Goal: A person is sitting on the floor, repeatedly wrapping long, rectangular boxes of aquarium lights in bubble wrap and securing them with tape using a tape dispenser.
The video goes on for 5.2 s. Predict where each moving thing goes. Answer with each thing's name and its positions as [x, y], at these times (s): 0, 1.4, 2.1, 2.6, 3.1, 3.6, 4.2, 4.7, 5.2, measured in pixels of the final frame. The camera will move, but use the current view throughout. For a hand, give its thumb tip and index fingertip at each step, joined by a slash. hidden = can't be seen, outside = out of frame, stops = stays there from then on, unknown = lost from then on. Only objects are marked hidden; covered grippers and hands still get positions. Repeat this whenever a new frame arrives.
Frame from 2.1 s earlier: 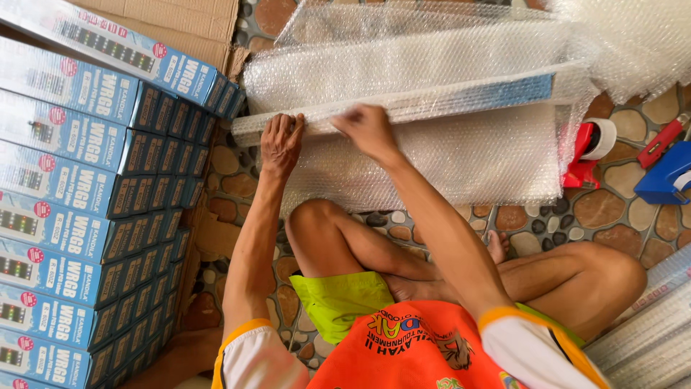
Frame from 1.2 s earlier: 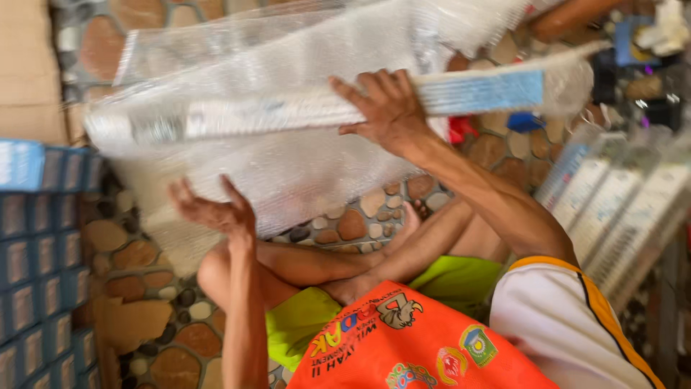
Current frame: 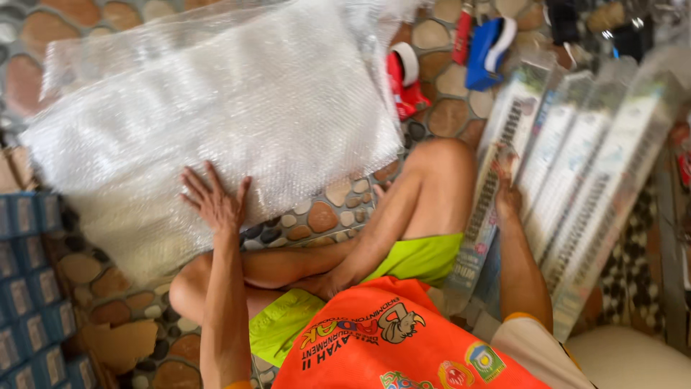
bubble-wrapped aquarium light box: [499, 178] [468, 141] stops
long blue-and-white aquarium light box: hidden [22, 178] [209, 132] [216, 134] [217, 138] [216, 131] [216, 131] [219, 124] [230, 139]
bubble wrap sheet: [216, 130] [216, 130] [216, 130] [216, 130] [216, 130] [216, 130] [202, 127] [209, 111] [232, 130]
left hand: [253, 181]/[206, 162] [246, 206]/[210, 219] [91, 176]/[77, 218] [103, 176]/[90, 192] [93, 185]/[81, 204] [280, 234]/[258, 208] [223, 174]/[226, 185] [199, 107]/[191, 106] [137, 154]/[121, 165]
right hand: [502, 174]/[502, 188] [206, 199]/[192, 167] [318, 89]/[322, 82] [340, 85]/[354, 80] [334, 88]/[347, 86] [327, 182]/[328, 176] [328, 141]/[332, 148] [297, 118]/[285, 82] [355, 124]/[348, 77]

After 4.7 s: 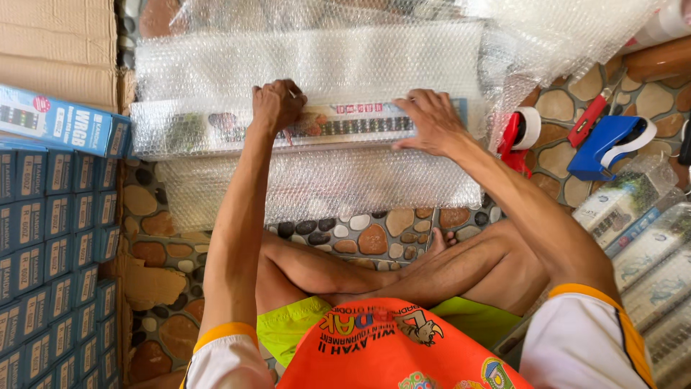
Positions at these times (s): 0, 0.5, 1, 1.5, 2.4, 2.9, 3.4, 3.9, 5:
long blue-and-white aquarium light box: [318, 124] [322, 141] [319, 140] [322, 125] [320, 126] [328, 145] [329, 143] [327, 146] [327, 151]
bubble wrap sheet: [313, 108] [322, 131] [314, 129] [320, 110] [316, 118] [334, 150] [337, 155] [334, 158] [330, 162]
left hand: [307, 102]/[300, 98] [236, 127]/[216, 131] [278, 180]/[256, 129] [316, 141]/[305, 97] [348, 152]/[336, 103] [340, 175]/[337, 155] [228, 169]/[238, 158] [213, 168]/[222, 163] [197, 178]/[212, 162]
right hand: [396, 148]/[398, 108] [445, 172]/[457, 123] [447, 164]/[454, 118] [441, 121]/[452, 109] [388, 125]/[385, 105] [388, 167]/[382, 162] [485, 135]/[482, 136] [492, 136]/[496, 135] [473, 149]/[476, 147]

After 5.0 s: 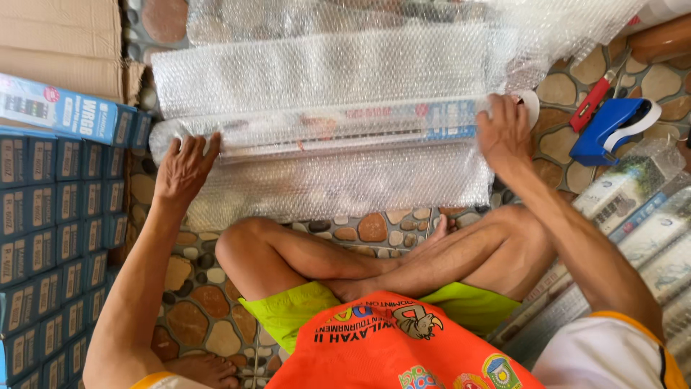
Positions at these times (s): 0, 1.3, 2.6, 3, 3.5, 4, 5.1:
long blue-and-white aquarium light box: [329, 129] [313, 115] [312, 116] [307, 117] [314, 114] [314, 109] [322, 111]
bubble wrap sheet: [329, 129] [313, 115] [312, 116] [307, 117] [314, 114] [314, 109] [322, 111]
left hand: [203, 157]/[217, 141] [334, 134]/[335, 109] [330, 134]/[335, 113] [336, 142]/[353, 109] [343, 139]/[354, 107] [334, 136]/[352, 107] [221, 147]/[212, 125]
right hand: [477, 123]/[480, 121] [492, 152]/[525, 140] [360, 127]/[377, 127] [523, 120]/[529, 116] [515, 143]/[526, 150] [430, 71]/[449, 91] [522, 127]/[529, 124]

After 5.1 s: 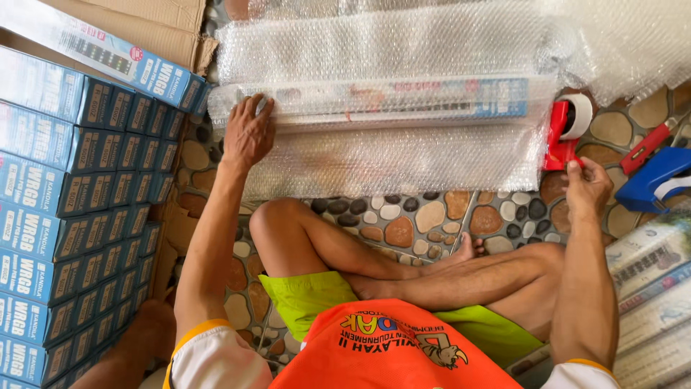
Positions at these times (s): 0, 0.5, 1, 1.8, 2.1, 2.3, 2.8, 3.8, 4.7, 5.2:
long blue-and-white aquarium light box: [380, 104] [373, 99] [361, 100] [327, 102] [322, 104] [320, 104] [327, 98] outside [656, 290] [631, 272]
long blue-and-white aquarium light box: [81, 41] [81, 41] [81, 41] [81, 41] [81, 41] [81, 41] [81, 41] [81, 41] [81, 41] [152, 63]
bubble wrap sheet: [380, 104] [373, 99] [361, 100] [327, 102] [322, 104] [320, 104] [327, 98] outside [656, 290] [631, 272]
left hand: [279, 121]/[275, 99] [248, 112]/[255, 99] [260, 135]/[260, 111] [257, 123]/[248, 114] [255, 121]/[246, 106] [253, 118]/[245, 104] [253, 125]/[248, 110] [384, 195]/[365, 153] [260, 99]/[211, 109] [255, 85]/[229, 115]
right hand: [577, 155]/[585, 153] [583, 168]/[586, 168] [443, 156]/[450, 157] [267, 122]/[282, 116] [266, 120]/[277, 112] [269, 111]/[279, 104] [284, 129]/[290, 120] [661, 329]/outside [447, 164]/[465, 146] [380, 148]/[386, 129]

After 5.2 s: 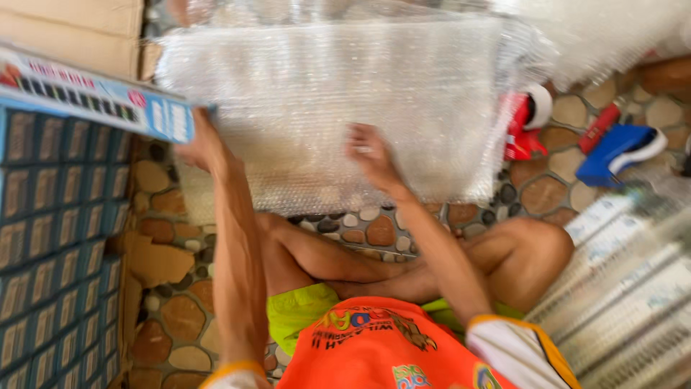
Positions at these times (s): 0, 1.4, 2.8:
long blue-and-white aquarium light box: [70, 92] [341, 132] [335, 114]
left hand: [200, 102]/[175, 137] [209, 144]/[188, 150] [336, 226]/[321, 189]
right hand: [346, 155]/[350, 134] [460, 110]/[489, 95] [400, 196]/[403, 188]

